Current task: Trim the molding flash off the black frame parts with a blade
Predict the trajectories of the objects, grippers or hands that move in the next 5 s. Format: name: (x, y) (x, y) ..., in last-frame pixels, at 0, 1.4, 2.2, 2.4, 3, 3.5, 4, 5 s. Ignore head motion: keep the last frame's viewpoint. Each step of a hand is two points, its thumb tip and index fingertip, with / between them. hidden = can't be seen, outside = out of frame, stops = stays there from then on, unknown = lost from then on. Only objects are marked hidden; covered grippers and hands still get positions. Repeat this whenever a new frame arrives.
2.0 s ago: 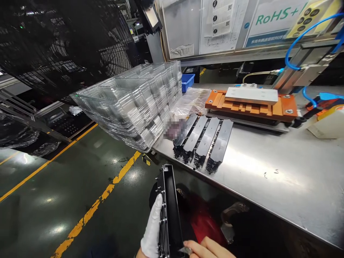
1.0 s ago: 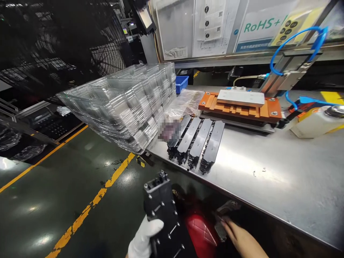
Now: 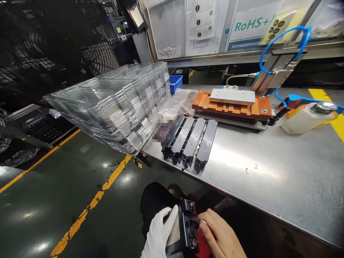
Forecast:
black plastic frame part: (180, 229) (178, 226) (160, 215) (160, 216) (161, 217) (162, 219) (162, 216) (160, 216)
metal trimming knife: (200, 221) (203, 233) (195, 230) (194, 235) (203, 222) (201, 224) (201, 232) (199, 229)
left hand: (174, 243)/(175, 207) (169, 234)/(170, 206) (157, 222)/(176, 199) (157, 220)/(177, 200) (159, 228)/(178, 203) (161, 232)/(182, 212) (160, 227)/(179, 203) (157, 216)/(162, 197)
right hand: (199, 222)/(197, 228) (192, 246)/(202, 249) (191, 223)/(187, 235) (190, 224)/(183, 238) (203, 226)/(196, 210) (204, 225)/(195, 212) (200, 227)/(194, 240) unknown

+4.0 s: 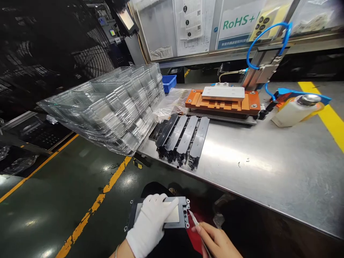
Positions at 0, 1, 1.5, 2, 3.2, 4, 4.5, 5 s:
metal trimming knife: (197, 227) (194, 224) (192, 223) (191, 227) (192, 213) (189, 213) (190, 216) (185, 221)
left hand: (157, 224)/(176, 201) (154, 214)/(159, 196) (157, 222)/(165, 223) (165, 230)/(178, 223) unknown

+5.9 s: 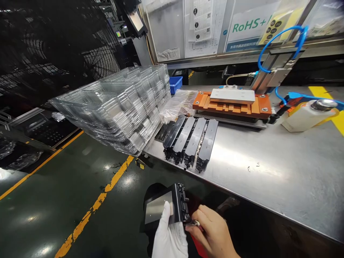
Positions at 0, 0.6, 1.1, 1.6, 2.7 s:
black plastic frame part: (166, 207) (146, 217) (147, 213) (150, 210) (157, 202)
metal trimming knife: (195, 224) (195, 219) (194, 215) (198, 213) (197, 222)
left hand: (173, 207)/(176, 200) (177, 215)/(172, 209) (176, 215)/(171, 205) (174, 212)/(171, 206) (175, 207)/(181, 202)

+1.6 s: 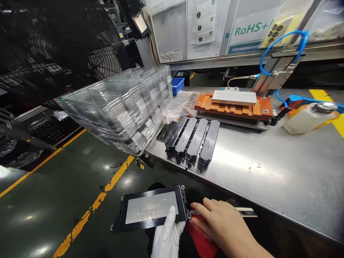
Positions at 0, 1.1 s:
black plastic frame part: (152, 209) (160, 201)
metal trimming knife: (200, 213) (198, 221)
left hand: (176, 211)/(173, 205) (177, 206)/(183, 202)
right hand: (194, 217)/(194, 209) (194, 225)/(199, 218)

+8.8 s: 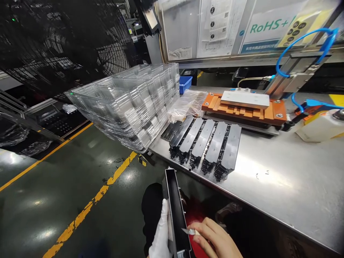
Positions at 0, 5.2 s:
left hand: (167, 212)/(168, 205) (159, 202)/(167, 202)

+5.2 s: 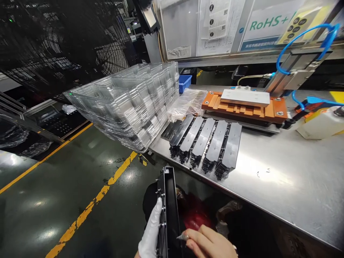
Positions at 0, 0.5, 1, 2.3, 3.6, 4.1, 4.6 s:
black plastic frame part: (170, 213) (161, 200) (169, 217) (188, 229) (182, 220) (183, 220) (161, 211)
metal trimming knife: hidden hidden (207, 214) (213, 221) hidden (207, 229) (198, 224)
left hand: (160, 202)/(168, 201) (153, 191)/(160, 191) (165, 218)/(171, 202) (171, 225)/(182, 205) (170, 228)/(175, 198) (175, 229)/(174, 198) (162, 215)/(177, 193)

